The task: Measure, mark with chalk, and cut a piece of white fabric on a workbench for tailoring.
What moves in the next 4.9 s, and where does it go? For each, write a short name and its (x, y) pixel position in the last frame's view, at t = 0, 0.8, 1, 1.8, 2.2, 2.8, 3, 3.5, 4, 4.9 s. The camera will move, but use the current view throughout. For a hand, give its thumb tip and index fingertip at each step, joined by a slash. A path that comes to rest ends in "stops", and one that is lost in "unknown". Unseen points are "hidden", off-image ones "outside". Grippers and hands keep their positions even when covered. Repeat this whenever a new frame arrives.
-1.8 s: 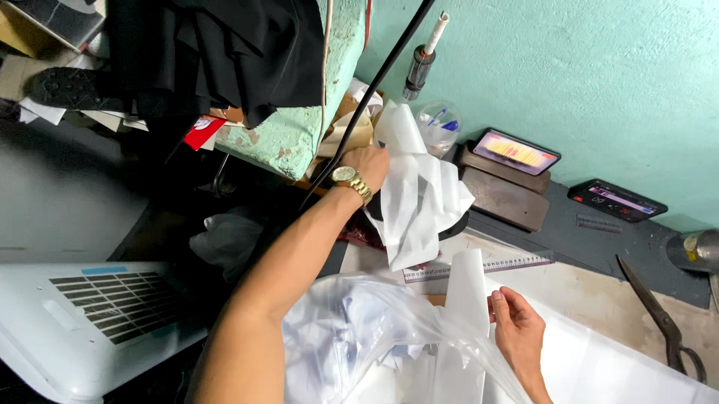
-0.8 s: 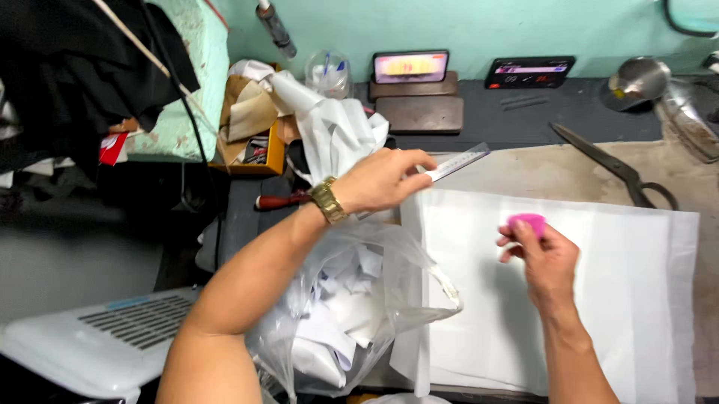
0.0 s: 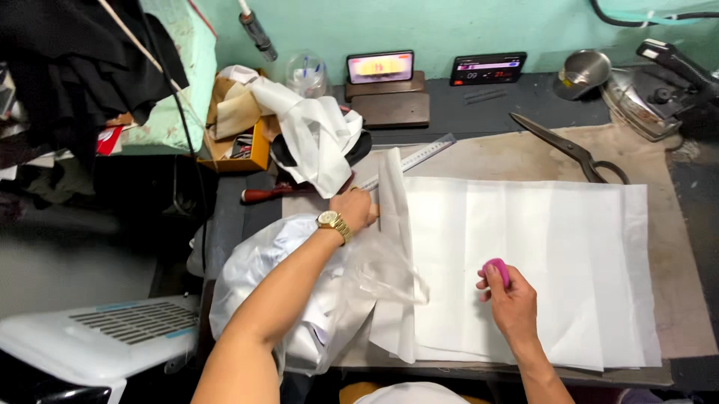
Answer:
pink tailor's chalk: (497, 270) (568, 302) (605, 311) (652, 330) (596, 287) (563, 271) (564, 275) (601, 311) (630, 303) (579, 208)
wooden ruler: (375, 210) (469, 227) (516, 236) (519, 256) (529, 255) (528, 254) (530, 254) (544, 275) stops
clear plastic bag of scraps: (301, 294) (351, 272) stops
right hand: (491, 266)/(481, 273) (562, 302)/(567, 287) (597, 310)/(601, 294) (647, 327)/(628, 327) (596, 288)/(587, 289) (561, 272)/(560, 273) (564, 277)/(562, 281) (603, 311)/(592, 295) (629, 302)/(620, 304) (580, 207)/(574, 205)

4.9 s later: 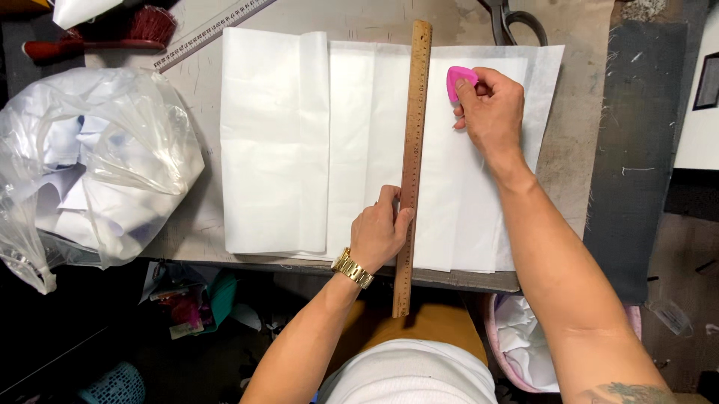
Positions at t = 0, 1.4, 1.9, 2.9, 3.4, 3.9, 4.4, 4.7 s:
pink tailor's chalk: (460, 83) (435, 298) (555, 197) (574, 185) (575, 188) (535, 169) (426, 173) (427, 174)
wooden ruler: (411, 168) (411, 174) (405, 189) (403, 190) (405, 202) stops
left hand: (406, 209)/(397, 199) (402, 211)/(396, 200) (402, 231)/(390, 225) (402, 234)/(391, 226) (406, 235)/(394, 226) stops
right hand: (459, 81)/(456, 79) (435, 299)/(436, 289) (556, 201)/(553, 196) (580, 186)/(578, 186) (580, 190)/(579, 187) (533, 177)/(530, 171) (428, 178)/(424, 172) (429, 179)/(427, 173)

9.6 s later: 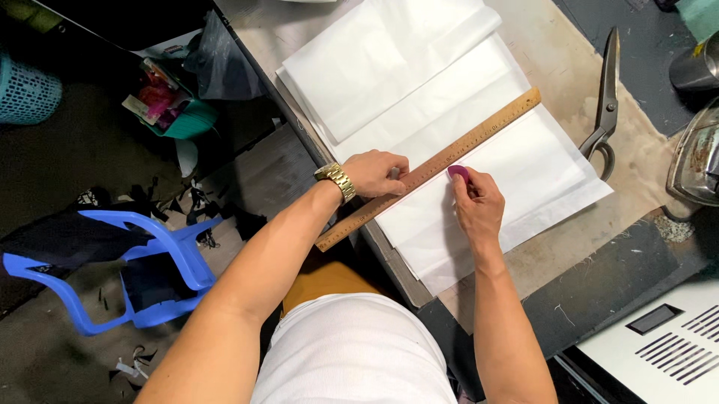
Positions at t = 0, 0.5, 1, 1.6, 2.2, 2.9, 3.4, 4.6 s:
pink tailor's chalk: (457, 172) (459, 172) (457, 172) (460, 172) (467, 163) (463, 164) (464, 165) (506, 137)
right hand: (456, 176)/(458, 171) (456, 176)/(460, 170) (456, 176)/(458, 171) (457, 174)/(459, 169) (465, 168)/(466, 163) (464, 167)/(463, 169) (464, 167)/(464, 176) (505, 141)/(504, 136)

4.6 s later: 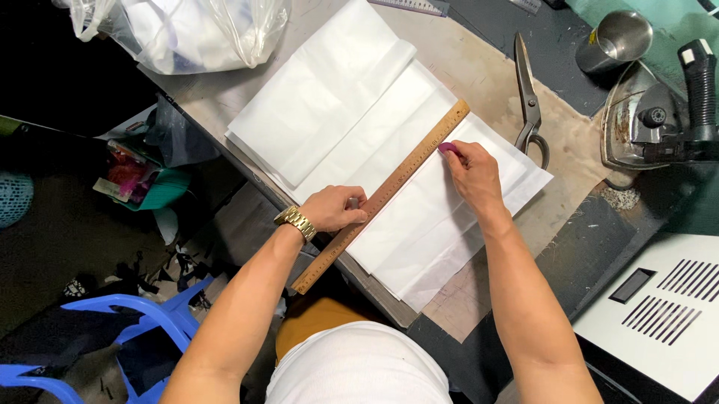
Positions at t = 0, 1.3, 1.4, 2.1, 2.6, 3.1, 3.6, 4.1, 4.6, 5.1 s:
pink tailor's chalk: (447, 147) (430, 166) (441, 169) (483, 238) (495, 285) (499, 280) (502, 283) (487, 264) (489, 265) (513, 281)
wooden ruler: (382, 196) (381, 194) (381, 195) (381, 196) (378, 200) (344, 161) (293, 95) (344, 115) (291, 40) (403, 157)
folded white fabric sheet: (384, 157) (384, 157) (384, 157) (384, 157) (384, 157) (384, 157) (384, 157) (384, 157) (393, 173) (422, 198)
left hand: (365, 216)/(359, 212) (365, 215)/(358, 211) (365, 215)/(359, 211) (363, 217)/(358, 212) (362, 217)/(356, 211) (317, 177)/(319, 174) (279, 120)/(280, 118) (331, 145)/(318, 125) (265, 75)/(249, 62) (370, 175)/(356, 156)
right hand: (447, 151)/(445, 147) (432, 171)/(433, 171) (440, 172)/(440, 170) (478, 241)/(483, 235) (490, 284)/(501, 288) (489, 280)/(510, 285) (494, 279)/(520, 290) (483, 257)/(482, 261) (484, 259)/(491, 263) (508, 276)/(514, 281)

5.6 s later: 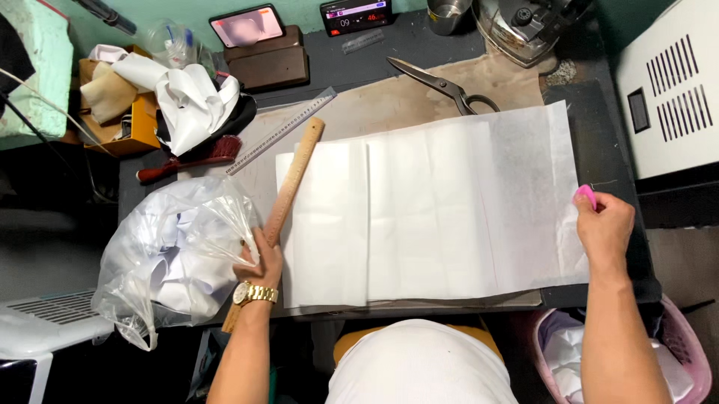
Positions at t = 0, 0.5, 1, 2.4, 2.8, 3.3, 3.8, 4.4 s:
pink tailor's chalk: (586, 195) (353, 262) (419, 242) (373, 227) (384, 227) (385, 212) (370, 167) (360, 147)
wooden ruler: (275, 222) (383, 200) (342, 219) (341, 214) (347, 198) (357, 218) stops
folded white fabric sheet: (436, 211) (424, 220) (412, 212) stops
left hand: (283, 246)/(262, 238) (363, 209)/(365, 198) (325, 226)/(331, 213) (323, 222)/(327, 211) (352, 231)/(344, 220) (360, 250)/(355, 243) stops
right hand: (575, 198)/(579, 198) (347, 263)/(356, 262) (412, 242)/(417, 237) (372, 230)/(373, 234) (381, 226)/(381, 234) (385, 214)/(386, 214) (370, 170)/(371, 166) (361, 148)/(359, 144)

